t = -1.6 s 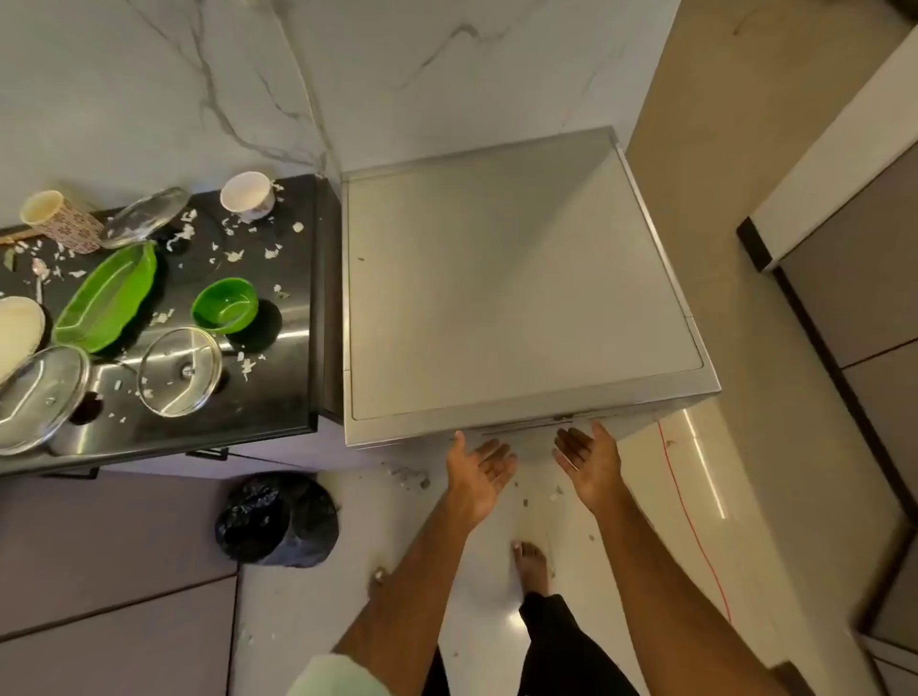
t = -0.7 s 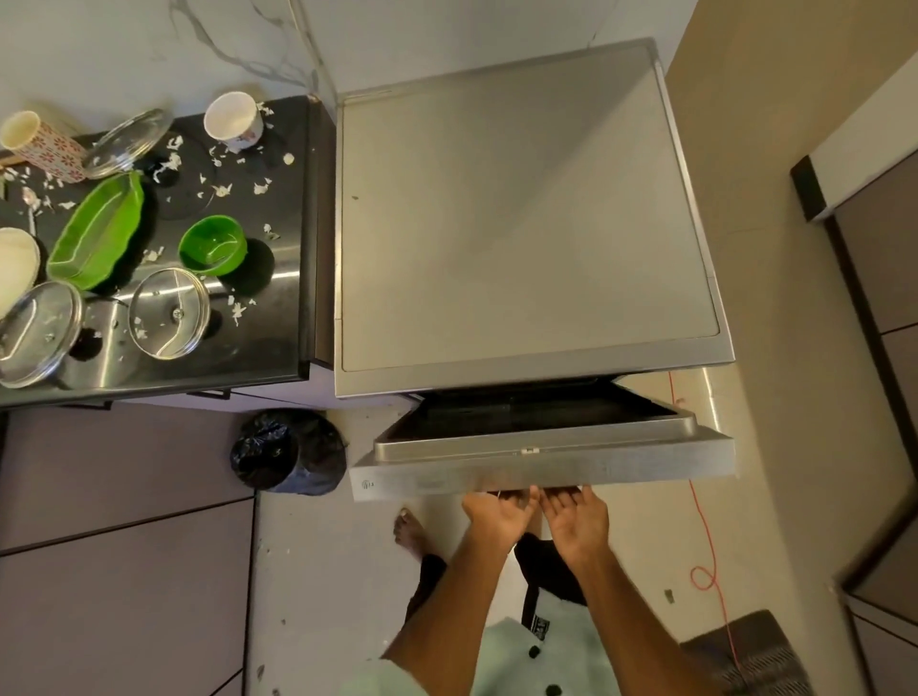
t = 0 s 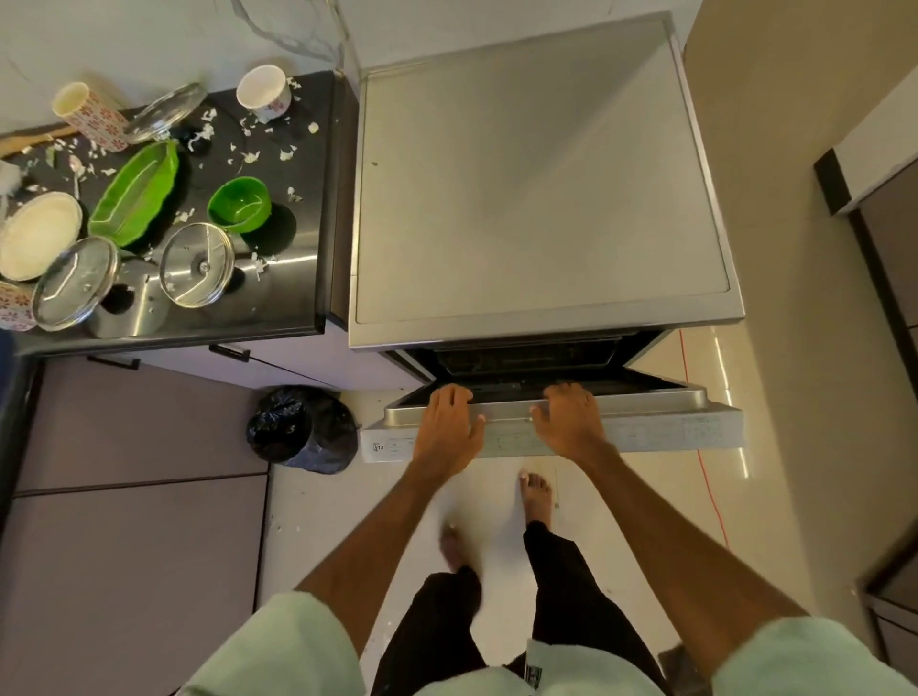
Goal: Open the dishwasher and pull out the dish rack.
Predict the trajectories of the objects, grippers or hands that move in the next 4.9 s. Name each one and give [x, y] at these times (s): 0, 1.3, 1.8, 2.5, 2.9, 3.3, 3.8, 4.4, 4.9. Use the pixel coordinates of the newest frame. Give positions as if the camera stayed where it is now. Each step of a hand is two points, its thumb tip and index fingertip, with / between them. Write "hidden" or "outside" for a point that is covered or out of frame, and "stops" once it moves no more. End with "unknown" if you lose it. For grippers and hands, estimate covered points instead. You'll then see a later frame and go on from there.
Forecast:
silver dishwasher door: [542, 405] [536, 481] [534, 474] [527, 483] stops
gray wire dish rack: hidden hidden hidden [511, 331] [518, 318] [525, 356] [528, 399] [533, 437] [545, 431]
left hand: [481, 417]/[470, 401] [503, 638]/[500, 587] [494, 583]/[500, 565] [486, 375]/[482, 337] [481, 398]/[480, 348] [474, 460]/[482, 422] [476, 551]/[485, 511] [489, 638]/[490, 576] [455, 661]/[457, 601]
right hand: [535, 403]/[542, 393] [540, 618]/[553, 590] [543, 583]/[547, 578] [525, 374]/[527, 334] [525, 373]/[537, 347] [535, 433]/[539, 430] [543, 519]/[544, 516] [547, 591]/[553, 579] [521, 618]/[517, 589]

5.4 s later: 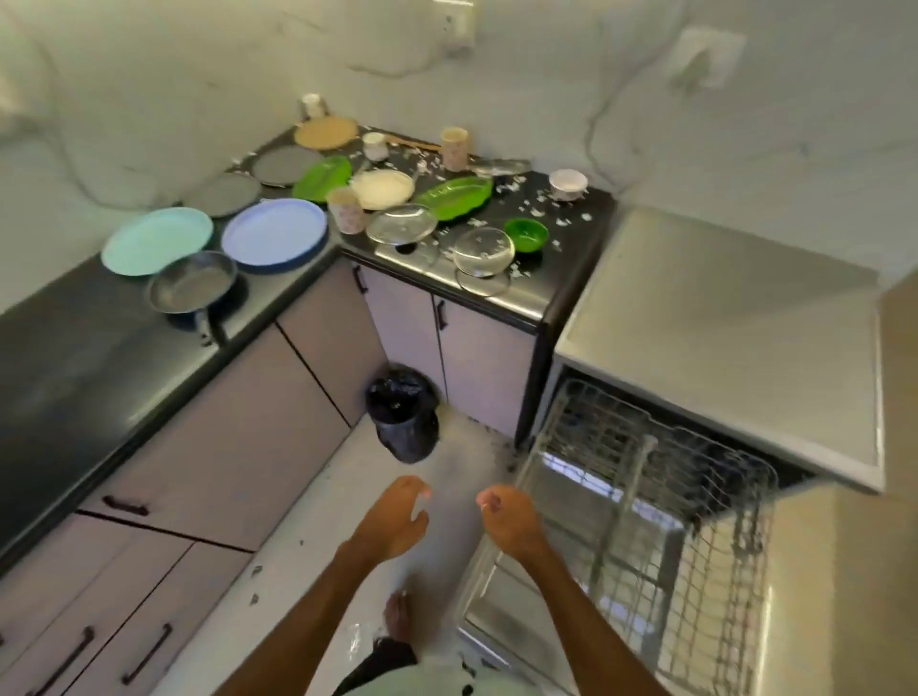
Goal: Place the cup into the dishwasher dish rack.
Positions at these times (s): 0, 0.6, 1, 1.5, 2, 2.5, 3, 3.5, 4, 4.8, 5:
small white patterned cup: [374, 146] [374, 146] [374, 146] [374, 146] [374, 146] [374, 146] [372, 142] [366, 134] [360, 138] [349, 122] [347, 124]
left hand: [417, 516]/[423, 496] [339, 373]/[349, 369] [340, 329]/[351, 328] [340, 262]/[349, 259] [313, 181]/[317, 179] [303, 164]/[307, 159] [319, 128]/[314, 125] [321, 115]/[311, 100] [320, 110]/[312, 107] [300, 92]/[309, 100] [301, 95]/[312, 114]
right hand: [489, 500]/[486, 523] [398, 372]/[391, 373] [382, 327]/[376, 328] [376, 259]/[368, 258] [368, 174]/[360, 175] [359, 155]/[378, 138] [358, 141]/[373, 129] [353, 136]/[367, 122] [347, 139]/[362, 124] [335, 116]/[353, 109] [333, 104]/[355, 112]

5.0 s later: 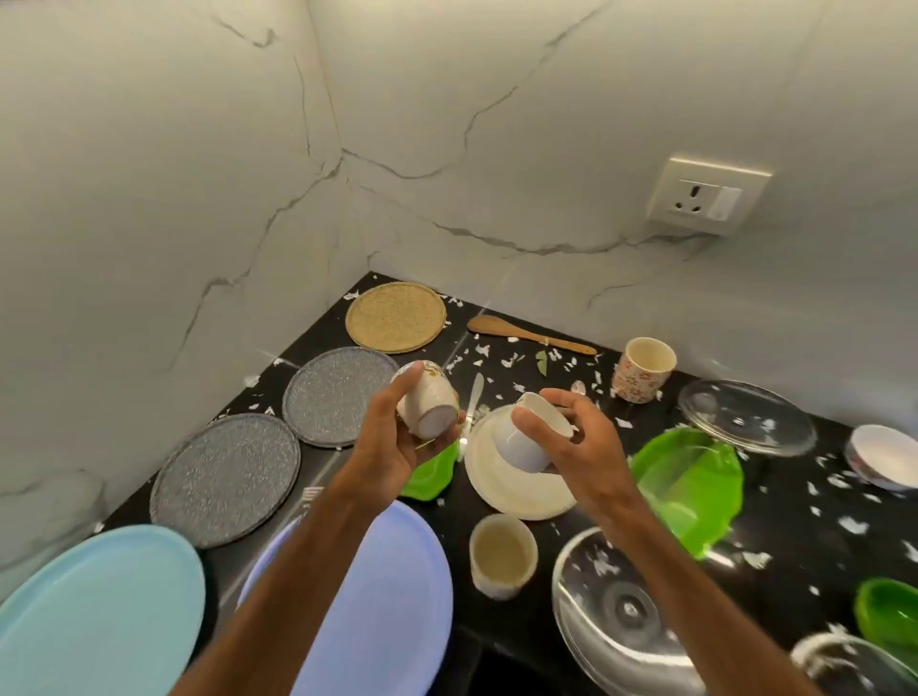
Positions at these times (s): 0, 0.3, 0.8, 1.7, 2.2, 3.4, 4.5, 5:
small white patterned cup: [427, 400] [537, 551] outside hidden outside outside outside outside
small white patterned cup: [532, 432] [670, 572] outside hidden outside outside outside outside
left hand: [426, 370]/[431, 381] [556, 501]/[548, 490] outside unknown
right hand: [520, 413]/[540, 392] [677, 518]/[659, 527] outside unknown

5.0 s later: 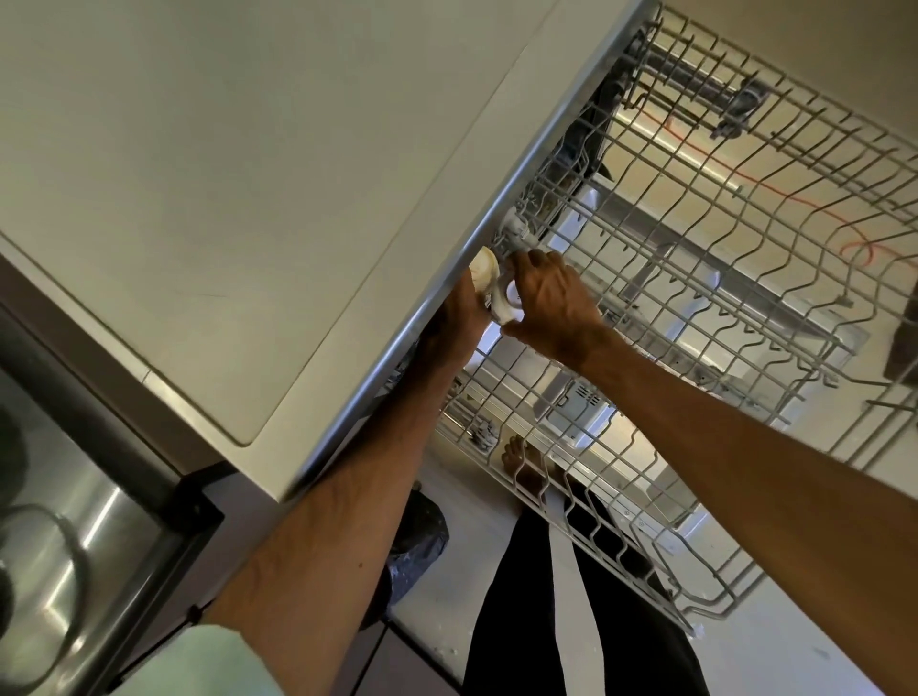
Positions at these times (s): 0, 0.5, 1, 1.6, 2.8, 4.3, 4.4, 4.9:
small white patterned cup: [484, 270] [480, 273] [470, 284] [470, 284] hidden hidden hidden hidden
right hand: [503, 325]/[514, 261] [505, 348]/[526, 259] [512, 398]/[540, 357] outside outside outside outside outside

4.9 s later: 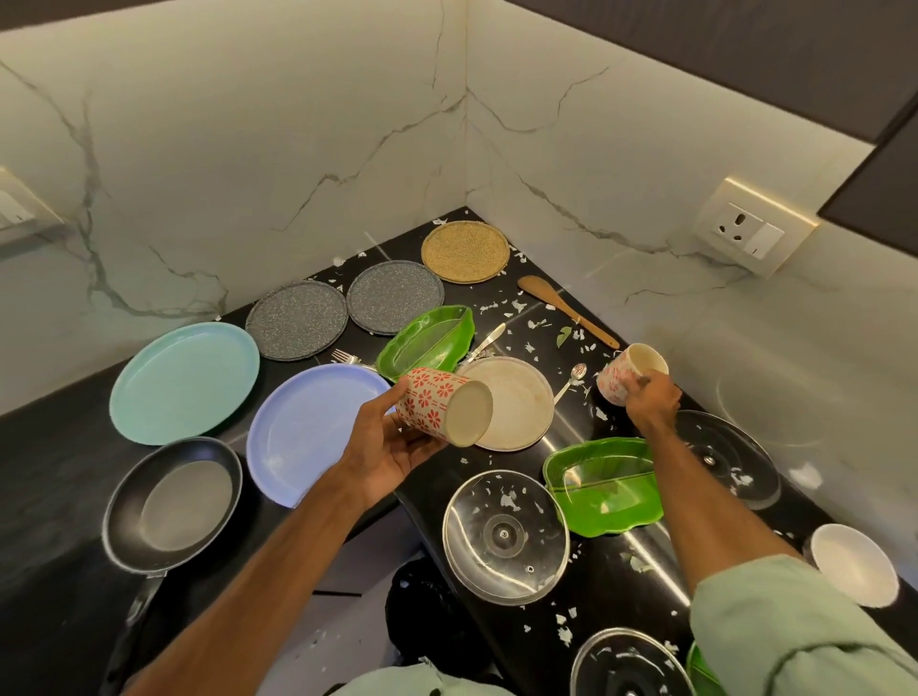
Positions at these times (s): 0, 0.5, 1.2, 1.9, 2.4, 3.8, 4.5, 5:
red floral mug: [445, 406] [418, 434] [463, 540] outside outside outside outside outside
red floral mug: [631, 375] [569, 437] [600, 604] outside outside outside outside outside
left hand: [412, 386]/[430, 404] [407, 398]/[450, 422] [488, 516]/[508, 516] outside outside outside outside outside
right hand: [626, 379]/[636, 383] [603, 425]/[565, 429] [573, 620]/[590, 583] outside outside outside outside outside

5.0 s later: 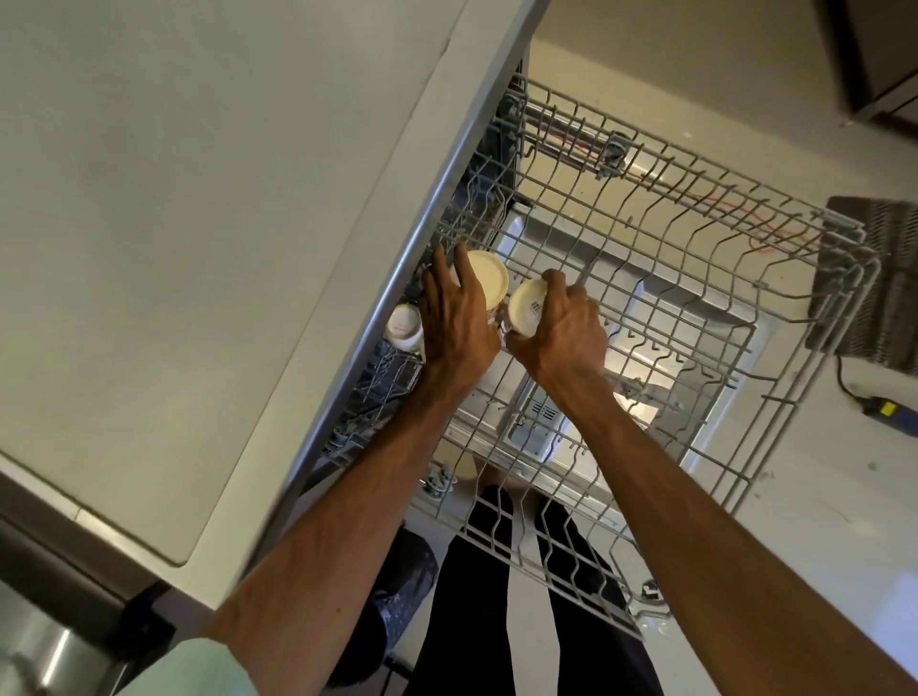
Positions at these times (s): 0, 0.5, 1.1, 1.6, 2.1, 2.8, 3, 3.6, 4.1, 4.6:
left hand: [503, 330]/[454, 244] [485, 367]/[452, 289] outside/[424, 599] outside outside outside outside outside outside outside
right hand: [503, 338]/[548, 279] [531, 379]/[590, 323] [548, 594]/[517, 564] outside outside outside outside outside outside outside

